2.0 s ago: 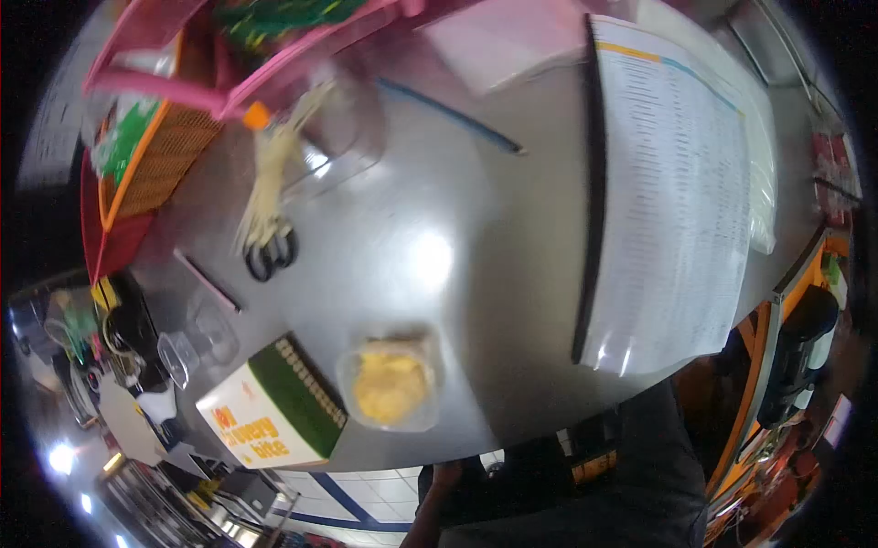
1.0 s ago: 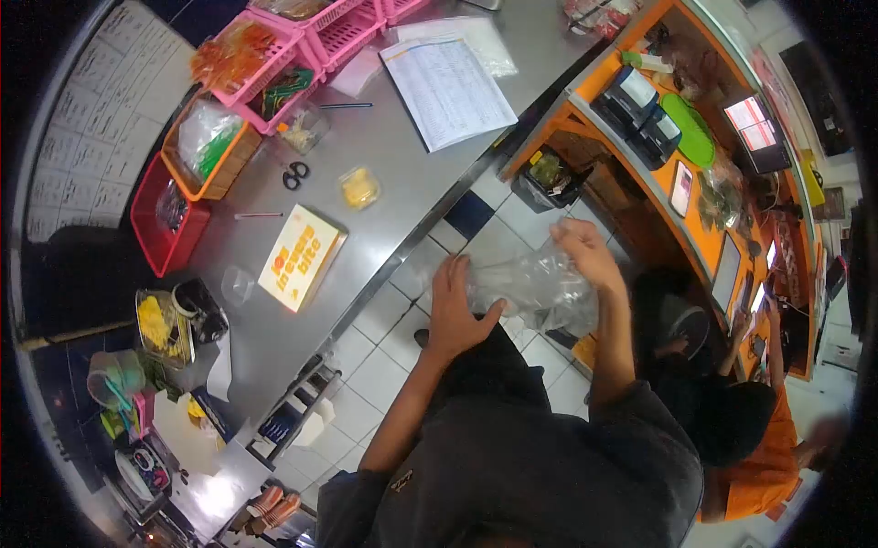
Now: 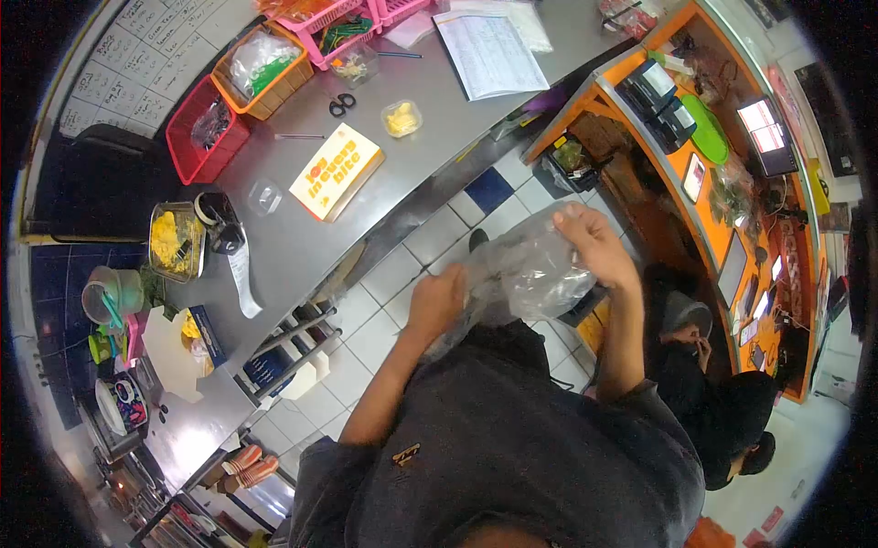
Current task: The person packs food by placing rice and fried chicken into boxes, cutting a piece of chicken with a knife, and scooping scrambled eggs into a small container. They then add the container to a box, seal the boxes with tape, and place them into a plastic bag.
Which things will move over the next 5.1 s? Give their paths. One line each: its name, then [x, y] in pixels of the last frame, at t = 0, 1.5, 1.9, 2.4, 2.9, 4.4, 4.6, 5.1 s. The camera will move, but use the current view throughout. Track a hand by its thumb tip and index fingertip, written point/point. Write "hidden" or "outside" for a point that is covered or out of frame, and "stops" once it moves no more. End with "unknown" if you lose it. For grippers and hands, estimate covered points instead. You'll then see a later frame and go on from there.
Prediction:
clear plastic bag: [521, 274] [411, 290] [412, 306] [405, 315] [316, 365] [202, 340] [203, 353] [227, 385]
small clear packet of greens: hidden hidden hidden hidden hidden [182, 138] [160, 235] [186, 352]
bunch of packets of greens: hidden hidden hidden hidden [362, 320] [210, 137] stops
left hand: [467, 273]/[462, 272] [409, 278]/[431, 285] [366, 295]/[411, 299] [259, 311]/[304, 308] [199, 353]/[213, 341] [186, 392]/[180, 373] [193, 403]/[187, 385] [228, 436]/[219, 418]
right hand: [559, 213]/[557, 225] [406, 293]/[399, 274] [406, 298]/[396, 274] [405, 307]/[390, 277] [345, 343]/[331, 311] [174, 133]/[178, 130] [141, 224]/[142, 221] [161, 344]/[163, 342]

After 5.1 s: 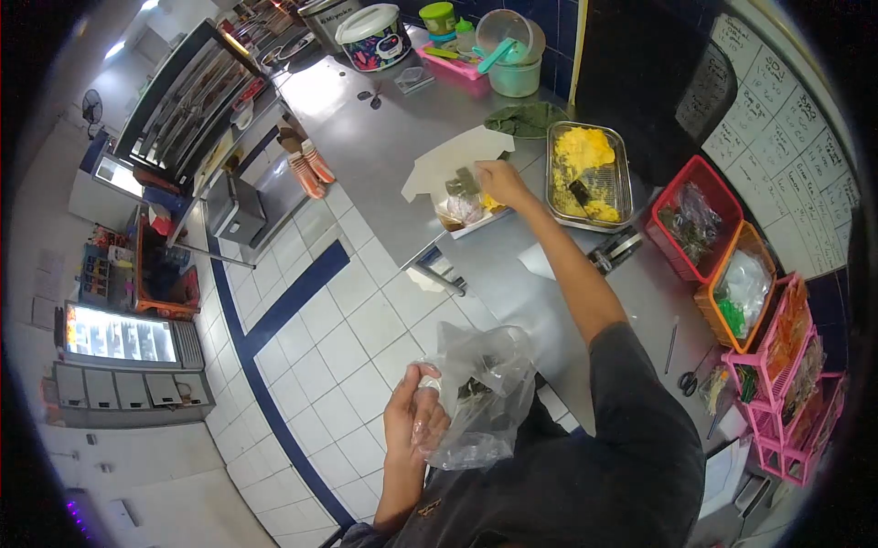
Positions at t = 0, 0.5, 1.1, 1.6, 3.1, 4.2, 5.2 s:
clear plastic bag: [477, 395] [493, 395] [490, 459] [551, 511] hidden hidden hidden
orange Mang Katsu food box: [466, 192] [466, 192] [466, 192] [466, 192] [467, 200] [489, 213] [487, 227]
left hand: [405, 366]/[431, 370] [429, 354]/[456, 363] [559, 449]/[557, 468] [540, 469]/[537, 468] [439, 224]/[441, 219] [486, 170]/[493, 169] [465, 216]/[476, 197]
right hand: [479, 166]/[479, 164] [711, 192]/[711, 184] [484, 438]/[534, 409] [542, 513]/[540, 507] [542, 291]/[550, 282] [549, 202]/[545, 201] [517, 258]/[535, 246]

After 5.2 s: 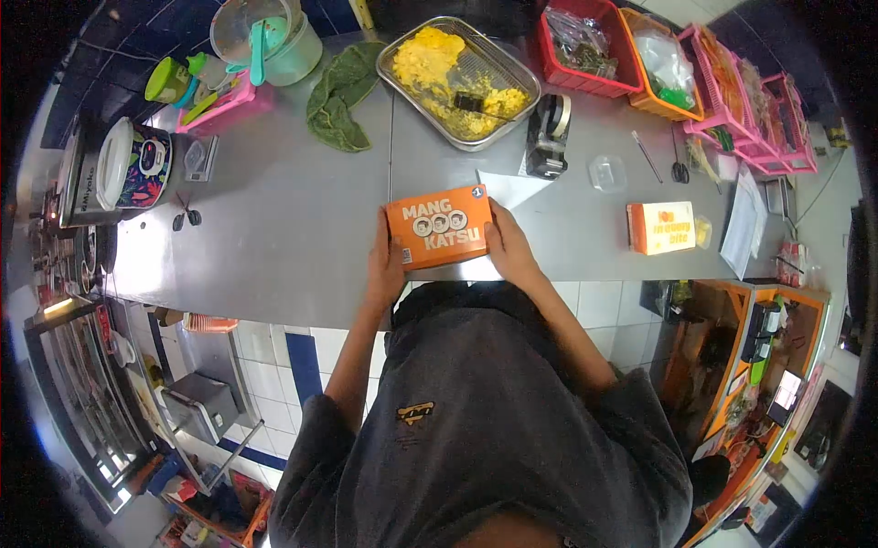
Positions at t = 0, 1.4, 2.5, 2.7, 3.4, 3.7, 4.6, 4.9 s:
orange Mang Katsu food box: [439, 227] [447, 230] [454, 225] [453, 225] [459, 225] [459, 222] [447, 227] [447, 227]
left hand: [398, 235]/[386, 206] [412, 250]/[403, 203] [423, 259]/[446, 220] [423, 259]/[446, 221] [446, 255]/[465, 218] [445, 255]/[466, 218] [545, 164]/[544, 157] [532, 176]/[535, 151]
right hand: [489, 223]/[491, 195] [501, 239]/[501, 220] [471, 248]/[497, 223] [491, 242]/[497, 227] [551, 188]/[566, 176] [558, 152]/[557, 153] [558, 174]/[554, 175] [559, 174]/[562, 178]

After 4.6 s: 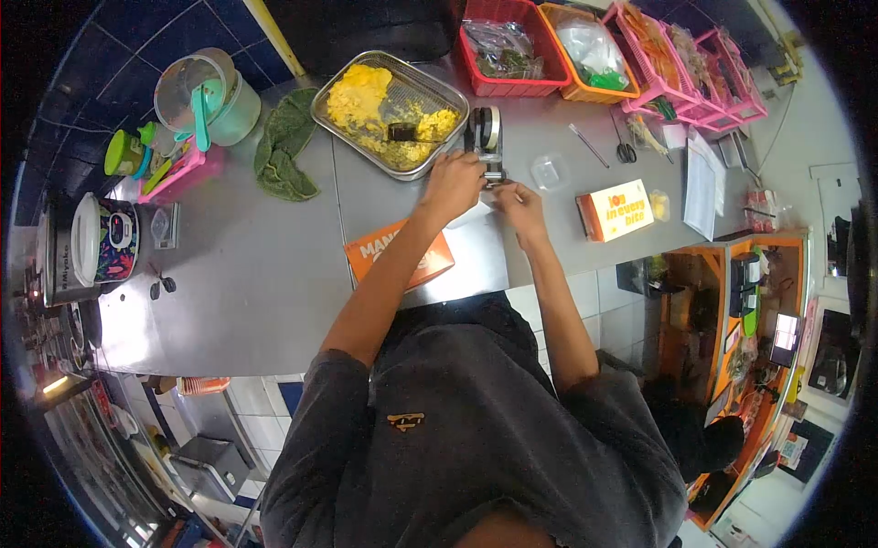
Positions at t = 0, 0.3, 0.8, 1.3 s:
left hand: [483, 177]/[480, 171] [469, 193]/[468, 168] [411, 286]/[415, 237] [413, 276]/[410, 229]
right hand: [498, 185]/[495, 186] [499, 184]/[503, 187] [505, 183]/[507, 184] [468, 252]/[466, 252]

